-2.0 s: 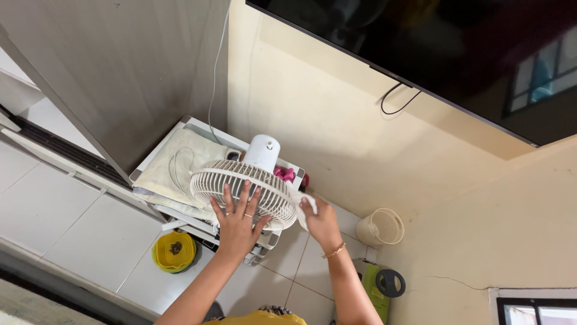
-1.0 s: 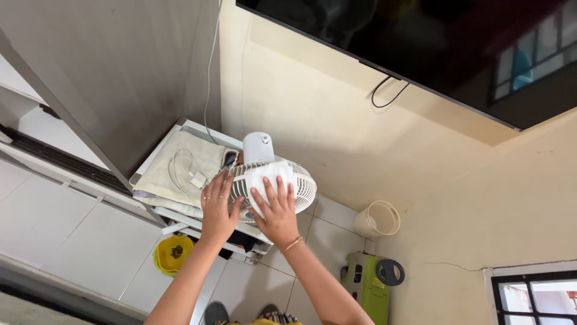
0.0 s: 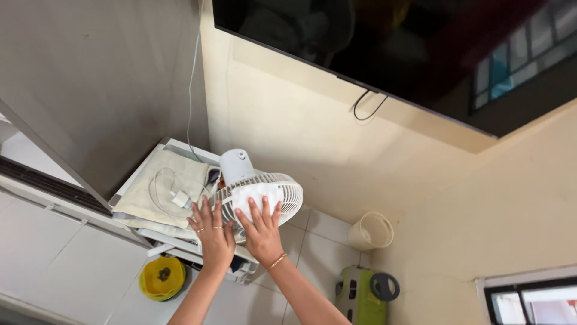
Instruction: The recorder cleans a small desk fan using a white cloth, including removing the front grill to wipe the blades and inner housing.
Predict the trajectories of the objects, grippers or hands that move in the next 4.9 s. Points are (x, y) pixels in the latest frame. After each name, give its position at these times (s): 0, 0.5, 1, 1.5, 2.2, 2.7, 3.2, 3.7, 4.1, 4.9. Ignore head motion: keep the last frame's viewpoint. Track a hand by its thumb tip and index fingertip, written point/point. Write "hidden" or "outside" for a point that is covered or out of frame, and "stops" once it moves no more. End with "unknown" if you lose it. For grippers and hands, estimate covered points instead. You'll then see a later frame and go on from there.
white desk fan: (252, 194) (257, 196) (254, 198) (254, 197) (246, 201) (250, 202) (241, 204) (236, 206) (233, 204) (228, 199)
white cloth: (257, 198) (257, 207) (258, 218) (235, 201) (266, 171) (264, 179) (251, 178) (249, 176) (265, 184) (262, 200)
left hand: (231, 221)/(219, 201) (235, 221)/(224, 202) (225, 225)/(217, 204) (219, 230)/(210, 208) (228, 215)/(223, 193) (240, 190)/(239, 182) (231, 191)/(231, 183) (239, 187)/(236, 181) (232, 185)/(228, 180) (248, 198)/(232, 185)
right hand: (248, 224)/(237, 209) (257, 230)/(244, 215) (254, 237)/(244, 225) (229, 228)/(218, 213) (257, 189)/(252, 177) (258, 195)/(254, 181) (248, 184)/(250, 184) (252, 174)/(252, 171) (268, 192)/(265, 184) (265, 203)/(263, 198)

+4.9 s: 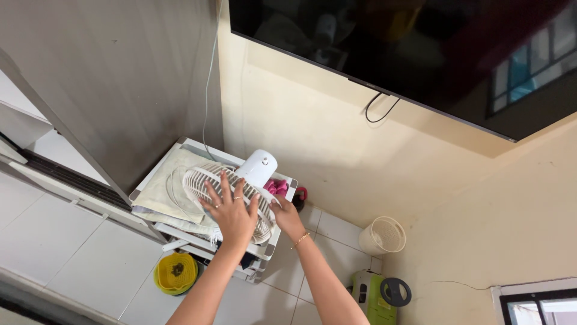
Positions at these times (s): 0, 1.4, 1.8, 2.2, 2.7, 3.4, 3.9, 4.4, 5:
white desk fan: (237, 195) (233, 192) (231, 187) (233, 191) (240, 195) (249, 201) (254, 201) stops
white cloth: (270, 198) (257, 191) (265, 200) (274, 207) (277, 198) (293, 206) (295, 203) (289, 184) (278, 181)
left hand: (255, 195)/(241, 182) (243, 195)/(233, 181) (245, 195)/(235, 179) (247, 193)/(236, 179) (271, 210)/(254, 188) (281, 211)/(279, 202) (250, 200)/(247, 188) (265, 205)/(251, 188) (272, 205)/(255, 188)
right hand: (273, 201)/(271, 197) (256, 195)/(249, 185) (265, 204)/(260, 199) (278, 221)/(274, 212) (285, 216)/(279, 203) (289, 203)/(292, 192) (289, 182)/(290, 179) (270, 175)/(272, 167) (265, 175)/(270, 168)

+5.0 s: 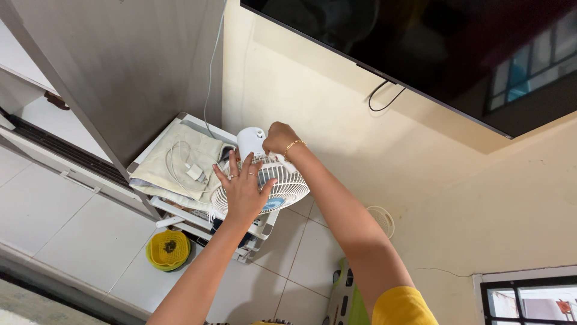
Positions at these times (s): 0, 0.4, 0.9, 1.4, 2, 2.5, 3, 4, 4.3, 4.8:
white desk fan: (261, 177) (259, 176) (261, 175) (262, 175) (259, 175) (259, 175) (256, 174) (251, 174) (245, 172) (242, 175)
white cloth: (280, 160) (282, 162) (282, 153) (287, 154) (281, 161) (281, 159) (282, 157) (275, 162) (280, 149) (256, 154)
left hand: (275, 182)/(258, 164) (277, 181)/(261, 164) (260, 157)/(256, 145) (262, 144)/(262, 145) (250, 160)/(253, 154) (251, 165)/(264, 157) (247, 162)/(263, 154) (235, 156)/(242, 150) (242, 156)/(242, 148) (238, 157)/(236, 144)
right hand: (268, 153)/(273, 146) (266, 152)/(273, 145) (267, 143)/(264, 139) (271, 146)/(267, 140) (272, 150)/(271, 147) (272, 154)/(272, 148) (269, 150)/(275, 146) (261, 147)/(265, 141) (264, 142)/(262, 135) (257, 154)/(252, 154)

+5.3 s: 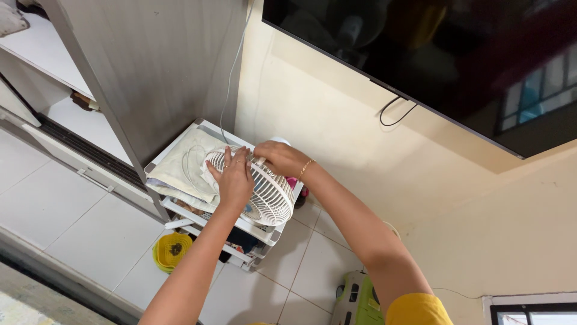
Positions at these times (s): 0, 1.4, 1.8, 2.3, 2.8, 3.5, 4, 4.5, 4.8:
white desk fan: (255, 182) (252, 181) (252, 181) (255, 181) (260, 183) (266, 183) (269, 182) (274, 181) (274, 181)
white cloth: (261, 162) (261, 160) (264, 165) (287, 184) (298, 184) (305, 180) (311, 167) (314, 175) (307, 170)
left hand: (248, 163)/(248, 151) (241, 162)/(244, 151) (242, 162)/(244, 150) (243, 164)/(245, 153) (253, 170)/(252, 157) (264, 173)/(262, 161) (273, 177)/(268, 166) (286, 182)/(279, 167) (287, 163)/(285, 156)
right hand: (266, 161)/(257, 157) (268, 156)/(263, 154) (267, 165)/(262, 162) (262, 169)/(261, 164) (275, 173)/(268, 170) (282, 166)/(280, 165) (302, 145)/(299, 142) (298, 160)/(300, 158) (296, 151)/(298, 148)

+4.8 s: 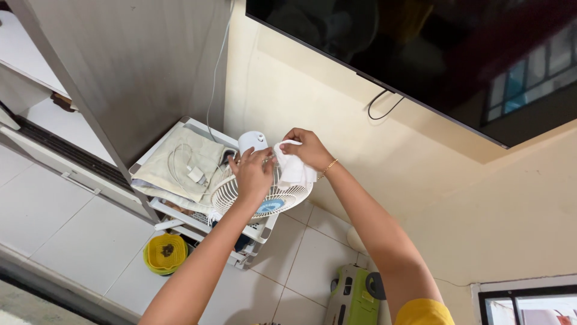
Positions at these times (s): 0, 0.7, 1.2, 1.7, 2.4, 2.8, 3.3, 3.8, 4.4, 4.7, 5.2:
white desk fan: (261, 179) (265, 174) (266, 173) (265, 173) (265, 174) (264, 174) (263, 173) (260, 174) (253, 176) (250, 177) (247, 176)
white cloth: (293, 166) (317, 165) (303, 165) (298, 168) (293, 166) (300, 171) (301, 168) (287, 156) (287, 164) (279, 166) (279, 178)
left hand: (273, 160)/(271, 153) (274, 155)/(277, 149) (269, 157)/(274, 144) (270, 161)/(275, 147) (268, 164)/(273, 147) (266, 163)/(272, 149) (262, 161)/(268, 148) (255, 159)/(261, 148) (250, 156)/(247, 151) (244, 155)/(243, 150) (237, 152)/(239, 149)
right hand: (281, 147)/(283, 145) (305, 143)/(304, 142) (293, 151)/(297, 149) (287, 153)/(294, 151) (289, 154)/(297, 151) (286, 162)/(284, 153) (295, 161)/(280, 150) (288, 139)/(283, 137) (287, 157)/(278, 156) (278, 164)/(270, 161) (269, 165)/(261, 163)

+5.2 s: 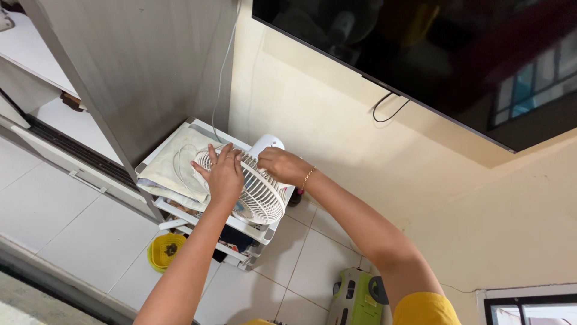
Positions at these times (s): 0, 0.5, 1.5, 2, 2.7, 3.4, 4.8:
white desk fan: (247, 181) (245, 179) (244, 180) (246, 181) (247, 182) (253, 182) (266, 181)
white cloth: (279, 183) (274, 186) (278, 179) (271, 180) (286, 190) (296, 185) (311, 168)
left hand: (238, 157)/(239, 154) (233, 156)/(234, 148) (230, 154)/(233, 149) (231, 155)/(233, 149) (237, 160)/(236, 156) (249, 170)/(245, 164) (278, 178)/(267, 165)
right hand: (269, 170)/(261, 169) (265, 173)/(255, 170) (273, 162)/(266, 161) (266, 174)/(258, 167) (268, 172)/(265, 167) (278, 176)/(270, 171) (298, 162)/(299, 158)

